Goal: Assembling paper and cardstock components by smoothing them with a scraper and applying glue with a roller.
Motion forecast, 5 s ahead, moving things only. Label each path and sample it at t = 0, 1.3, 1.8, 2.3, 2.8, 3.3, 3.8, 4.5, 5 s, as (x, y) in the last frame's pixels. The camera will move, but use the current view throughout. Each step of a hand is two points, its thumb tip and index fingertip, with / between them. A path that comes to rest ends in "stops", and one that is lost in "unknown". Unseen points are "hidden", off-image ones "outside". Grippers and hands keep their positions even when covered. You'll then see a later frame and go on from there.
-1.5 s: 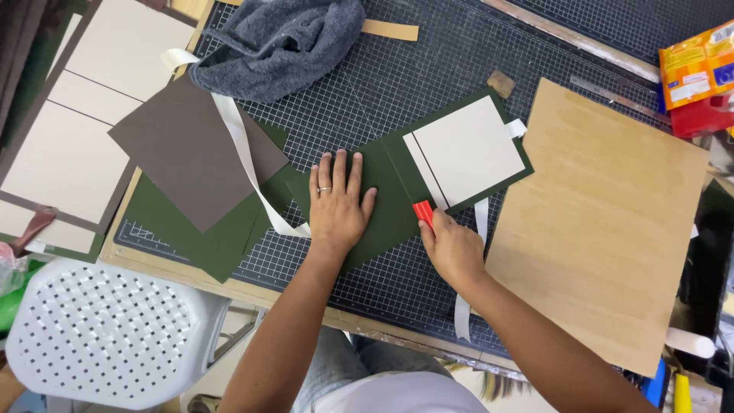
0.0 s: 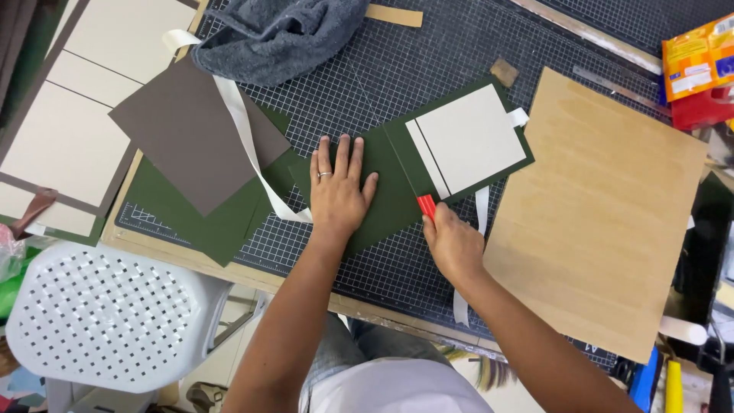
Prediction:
red plastic scraper: (428, 206) (434, 193) (384, 203) (379, 191) (365, 208) (374, 221) (372, 193) (376, 189) (359, 166)
left hand: (376, 175)/(360, 140) (373, 269)/(370, 233) (360, 288)/(360, 251) (355, 288)/(358, 252) stops
right hand: (423, 220)/(436, 220) (433, 206)/(445, 176) (386, 215)/(397, 185) (382, 203)/(391, 173) (369, 219)/(371, 189) (378, 226)/(367, 205) (380, 194)/(362, 180) (386, 189)/(363, 179) (367, 168)/(349, 152)

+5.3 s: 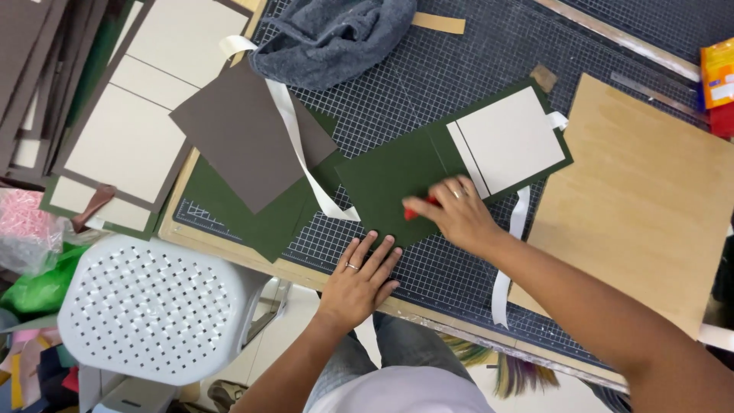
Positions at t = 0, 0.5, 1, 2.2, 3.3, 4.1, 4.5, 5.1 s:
red plastic scraper: (417, 209) (401, 192) (382, 175) (368, 189) (341, 152) (375, 216) (378, 229) (390, 252)
left hand: (399, 283)/(402, 250) (398, 283)/(401, 250) (398, 283)/(400, 251) (399, 283)/(399, 250) (397, 282)/(397, 251) (345, 176)/(355, 164) stops
right hand: (429, 209)/(407, 199) (411, 191)/(389, 181) (392, 176)/(376, 163) (381, 190)/(360, 179) (350, 152)/(329, 136) (386, 217)/(367, 208) (390, 230)/(367, 223) (400, 256)/(377, 248)

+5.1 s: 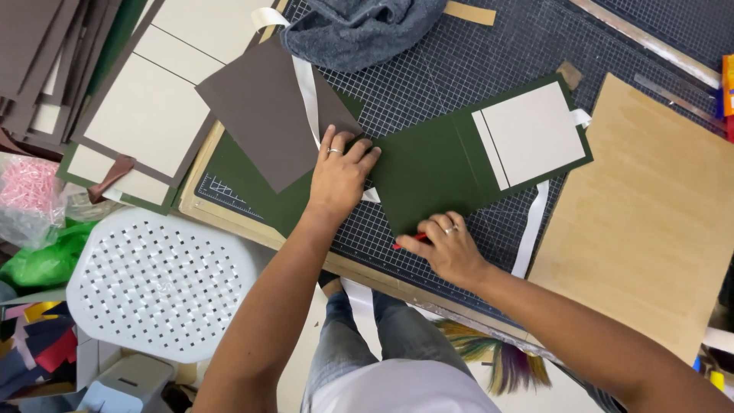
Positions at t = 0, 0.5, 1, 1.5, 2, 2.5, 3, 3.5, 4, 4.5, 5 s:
red plastic scraper: (409, 241) (406, 239) (414, 218) (390, 188) (399, 210) (414, 220) (383, 183) (396, 190) (381, 164) (382, 148) (386, 153)
left hand: (369, 161)/(376, 151) (366, 159)/(376, 148) (359, 146)/(376, 135) (359, 158)/(374, 133) (362, 154)/(375, 133) (361, 153)/(374, 131) (418, 270)/(419, 242) (414, 265)/(418, 239) stops
right hand: (419, 245)/(397, 236) (417, 243)/(396, 233) (429, 222)/(411, 201) (408, 190)/(390, 179) (409, 211)/(389, 204) (428, 223)/(412, 209) (398, 182)/(388, 175) (408, 191)/(402, 183) (394, 164)/(380, 158) (394, 148)/(386, 141) (399, 152)/(393, 146)

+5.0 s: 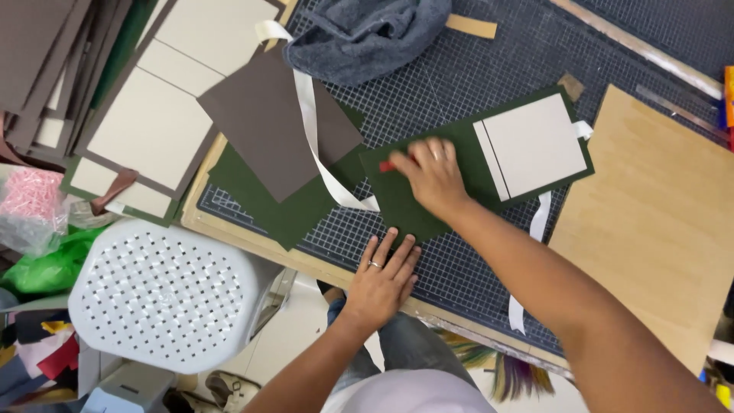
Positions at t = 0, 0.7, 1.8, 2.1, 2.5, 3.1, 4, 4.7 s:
red plastic scraper: (389, 165) (413, 188) (425, 210) (426, 208) (423, 211) (429, 176) (462, 152) (432, 221)
right hand: (401, 164)/(395, 158) (424, 185)/(418, 179) (433, 222)/(428, 195) (434, 221)/(431, 195) (430, 224)/(427, 200) (436, 188)/(436, 162) (465, 164)/(475, 140) (436, 233)/(439, 209)

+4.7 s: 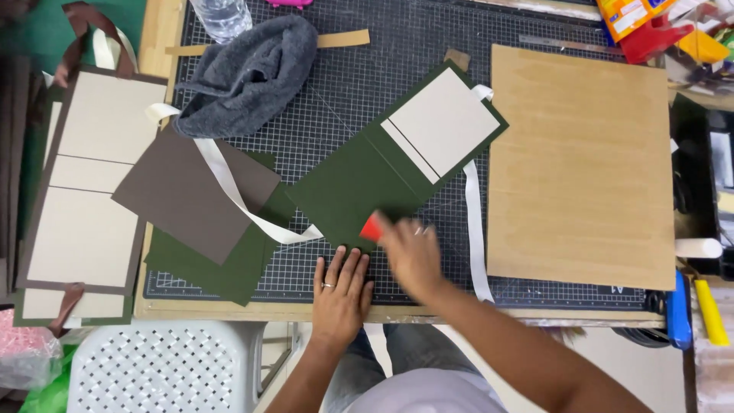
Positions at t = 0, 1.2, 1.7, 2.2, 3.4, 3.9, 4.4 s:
red plastic scraper: (373, 228) (427, 192) (369, 155) (400, 111) (406, 180) (354, 122) (397, 191)
left hand: (371, 282)/(366, 255) (389, 210)/(373, 182) (390, 213)/(370, 184) (416, 223)/(406, 178) (372, 177)/(346, 148) (368, 177)/(343, 149) (364, 176)/(342, 150)
right hand: (382, 237)/(374, 215) (432, 203)/(429, 178) (375, 157)/(364, 145) (405, 122)/(404, 95) (415, 178)/(400, 169) (362, 124)/(352, 111) (406, 187)/(393, 183)

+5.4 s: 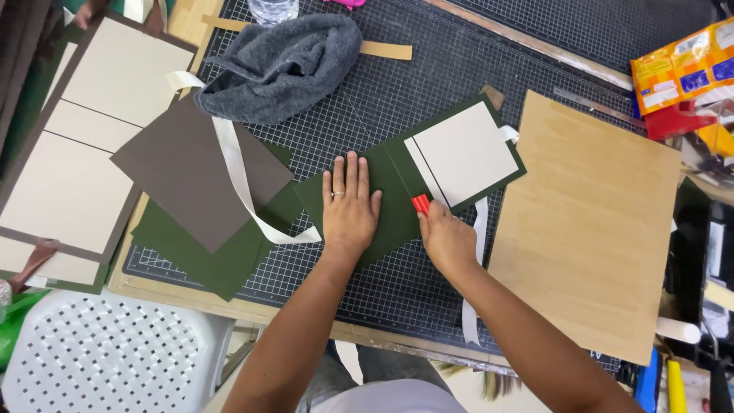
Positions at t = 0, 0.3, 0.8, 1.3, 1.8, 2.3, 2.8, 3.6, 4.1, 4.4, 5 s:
red plastic scraper: (422, 205) (404, 172) (402, 164) (455, 280) (460, 302) (460, 302) (460, 302) (459, 299) (442, 273) (445, 183) (396, 177)
green card cover with white panel and ribbons: (409, 180) (409, 180) (409, 180) (409, 180) (414, 181) (419, 178) (419, 178) (414, 180) (428, 172) (456, 174) (446, 172)
left hand: (379, 193)/(362, 160) (379, 193)/(362, 161) (379, 191)/(362, 159) (378, 201)/(363, 169) (363, 261)/(331, 235) (382, 229)/(348, 213) (409, 216)/(364, 190) (318, 183)/(301, 192) (363, 185)/(361, 177) (373, 219)/(374, 197) (371, 228)/(375, 191)
right hand: (418, 216)/(432, 218) (403, 182)/(413, 182) (398, 178)/(412, 175) (445, 285)/(459, 284) (450, 206)/(447, 190) (444, 207)/(445, 192) (433, 212)/(445, 192) (460, 268)/(463, 251) (448, 278)/(447, 263) (443, 188)/(467, 158) (386, 189)/(408, 146)

